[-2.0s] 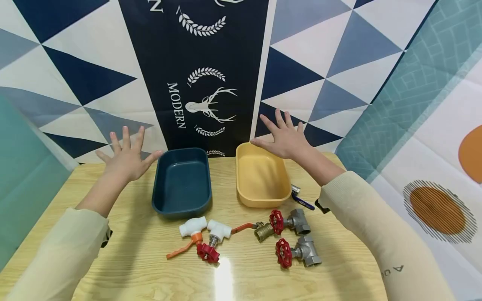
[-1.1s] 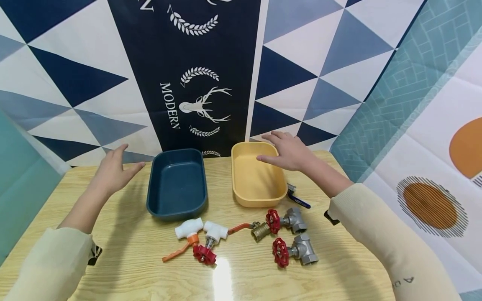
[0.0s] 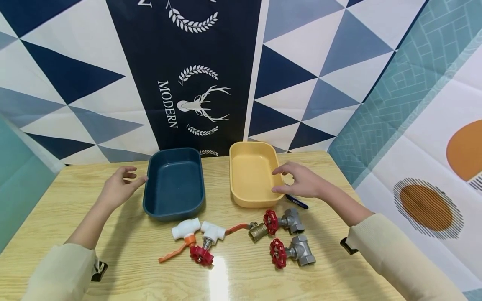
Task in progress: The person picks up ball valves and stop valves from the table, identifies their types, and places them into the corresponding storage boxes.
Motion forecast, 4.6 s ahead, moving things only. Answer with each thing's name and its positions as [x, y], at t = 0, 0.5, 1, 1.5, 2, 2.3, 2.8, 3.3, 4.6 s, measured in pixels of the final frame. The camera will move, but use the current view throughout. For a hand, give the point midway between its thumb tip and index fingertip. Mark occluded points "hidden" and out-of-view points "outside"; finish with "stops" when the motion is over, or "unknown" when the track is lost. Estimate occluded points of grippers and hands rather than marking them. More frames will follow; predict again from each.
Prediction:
left hand: [148, 172] [152, 176] [155, 179] [155, 180] stops
right hand: [280, 182] [289, 195] [292, 206] [292, 213] [291, 220] [291, 224] stops

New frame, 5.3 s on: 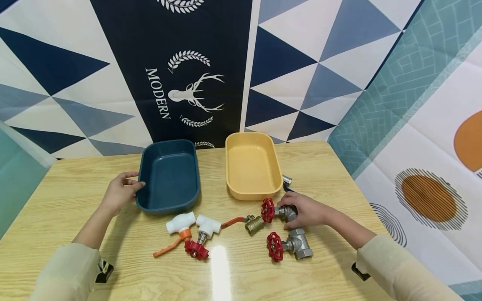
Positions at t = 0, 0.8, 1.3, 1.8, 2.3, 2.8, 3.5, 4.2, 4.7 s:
gray metal stop valve with red handwheel: [282, 212] [282, 207] [279, 203] [272, 200] [262, 196] [254, 191] [244, 186] [233, 183] [226, 182]
right hand: [288, 218] [290, 214] [286, 210] [279, 208] [271, 203] [262, 198] [253, 192] [242, 189] [235, 188]

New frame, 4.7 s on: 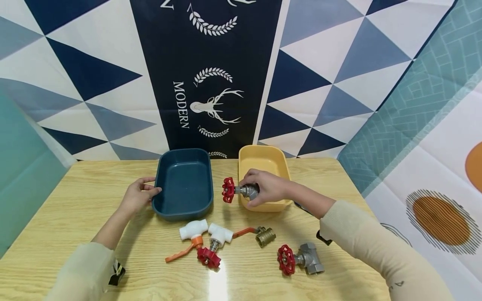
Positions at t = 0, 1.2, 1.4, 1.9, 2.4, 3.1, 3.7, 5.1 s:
gray metal stop valve with red handwheel: [242, 191] [224, 181] [222, 181] [218, 179] [213, 174] [207, 172] [202, 169] [195, 169]
right hand: [250, 197] [231, 187] [230, 187] [227, 184] [223, 181] [216, 176] [212, 174] [203, 173]

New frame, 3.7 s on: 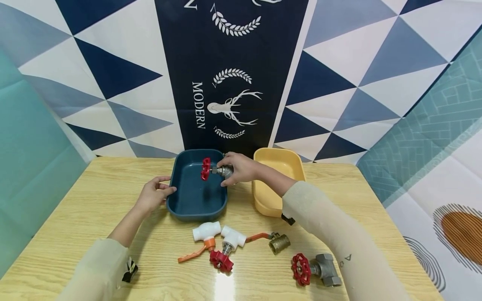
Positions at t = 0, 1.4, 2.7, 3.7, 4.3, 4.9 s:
gray metal stop valve with red handwheel: [218, 171] [210, 170] [203, 167] stops
right hand: [227, 177] [218, 175] [212, 173] [210, 173] stops

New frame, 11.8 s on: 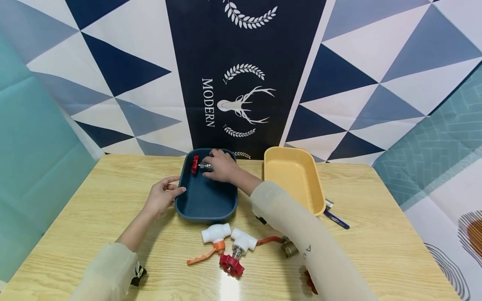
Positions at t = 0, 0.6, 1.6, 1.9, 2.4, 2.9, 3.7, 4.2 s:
right hand: [210, 168] [213, 167] [216, 167] [218, 170] [224, 173] [236, 176] [260, 183] [275, 192]

